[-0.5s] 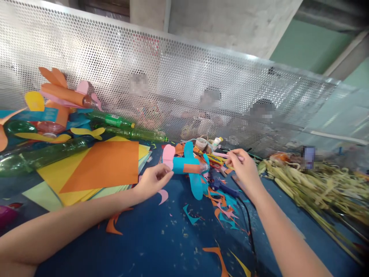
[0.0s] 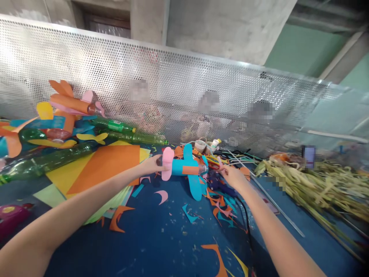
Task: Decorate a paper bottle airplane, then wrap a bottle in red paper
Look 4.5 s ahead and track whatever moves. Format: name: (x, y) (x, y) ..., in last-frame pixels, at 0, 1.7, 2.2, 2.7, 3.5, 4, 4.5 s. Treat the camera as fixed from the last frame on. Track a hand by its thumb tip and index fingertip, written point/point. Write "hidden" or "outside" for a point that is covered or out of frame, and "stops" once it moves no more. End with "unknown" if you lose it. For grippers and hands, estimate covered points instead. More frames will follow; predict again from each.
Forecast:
bottle airplane with blue wings and pink tail: (184, 167) hidden (15, 118) stops
pink marker pen: (226, 168) hidden (229, 178) stops
light green plastic bottle: (46, 162) (46, 162) (46, 162) (40, 167) (136, 149) (175, 163) (178, 167)
right hand: (223, 171)/(219, 171) (207, 169)/(206, 168) (206, 170)/(204, 171) (205, 170)/(203, 171) (205, 171)/(203, 172) (190, 179)/(193, 160) (196, 174)/(193, 162)

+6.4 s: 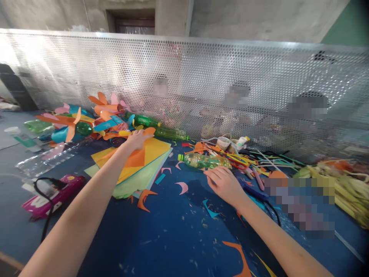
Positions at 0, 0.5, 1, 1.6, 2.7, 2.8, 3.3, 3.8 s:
orange paper sheet: (134, 151) (140, 156) (138, 156) (135, 154) stops
left hand: (146, 149)/(153, 135) (161, 163)/(156, 151) unknown
right hand: (209, 177)/(203, 174) (194, 184)/(188, 181) (167, 174)/(161, 171) (162, 175)/(158, 174) (157, 179)/(155, 175) (157, 180)/(155, 176) (157, 183)/(153, 177) (158, 182)/(153, 182)

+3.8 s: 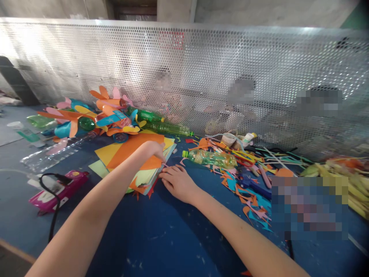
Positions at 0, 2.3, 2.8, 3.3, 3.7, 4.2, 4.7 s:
red paper sheet: (153, 187) (153, 187) (153, 181) (157, 170) (172, 170) (215, 184) (207, 198)
stack of yellow and green paper sheets: (135, 165) (137, 164) (136, 164) (135, 164) (132, 167) (131, 167) (126, 164)
left hand: (165, 166)/(165, 147) (169, 156)/(166, 147) unknown
right hand: (163, 179)/(158, 179) (165, 167)/(159, 168) (163, 170)/(160, 162) (165, 159)/(159, 154) (190, 151)/(181, 145) (245, 183)/(233, 172) (236, 210)/(226, 200)

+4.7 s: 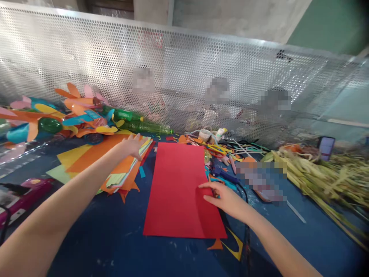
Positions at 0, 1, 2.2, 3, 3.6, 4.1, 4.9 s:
red paper sheet: (181, 189) (179, 180) (179, 173) stops
right hand: (206, 196)/(198, 188) (202, 223)/(199, 212) (199, 196)/(202, 188) (201, 199)/(205, 196) (202, 199)/(207, 198) (202, 199)/(206, 201) (189, 218)/(181, 211)

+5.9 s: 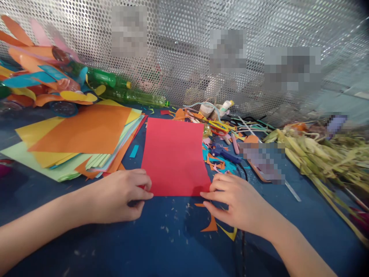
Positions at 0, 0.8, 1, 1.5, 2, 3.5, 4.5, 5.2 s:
red paper sheet: (174, 157) (174, 157) (174, 157) (175, 157) (174, 156) (168, 162) (173, 157) (172, 162)
left hand: (144, 196)/(154, 201) (139, 191)/(136, 204) (139, 192)/(135, 204) (139, 189)/(133, 201) (165, 211)/(176, 197) (139, 155)/(158, 156) (156, 195)/(164, 191) (169, 205)/(175, 210)
right hand: (206, 200)/(203, 200) (188, 209)/(174, 195) (187, 208)/(176, 199) (208, 192)/(211, 204) (190, 207)/(177, 200) (194, 200)/(189, 184) (207, 178)/(205, 165) (184, 208)/(175, 209)

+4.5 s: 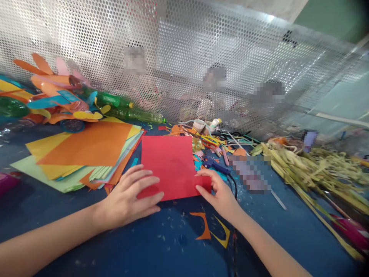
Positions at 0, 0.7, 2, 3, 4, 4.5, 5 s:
red paper sheet: (170, 168) (169, 171) (168, 165) (169, 167) (171, 172) (174, 178) (172, 165)
left hand: (155, 202)/(162, 196) (166, 209)/(171, 213) (151, 180)/(154, 182) (150, 174)/(150, 176) (156, 191)/(157, 167) (157, 190)/(155, 173) (146, 169)/(142, 152)
right hand: (199, 186)/(197, 175) (179, 212)/(172, 213) (211, 178)/(211, 180) (204, 182)/(206, 185) (197, 197)/(190, 185) (189, 222)/(188, 199) (202, 193)/(201, 184)

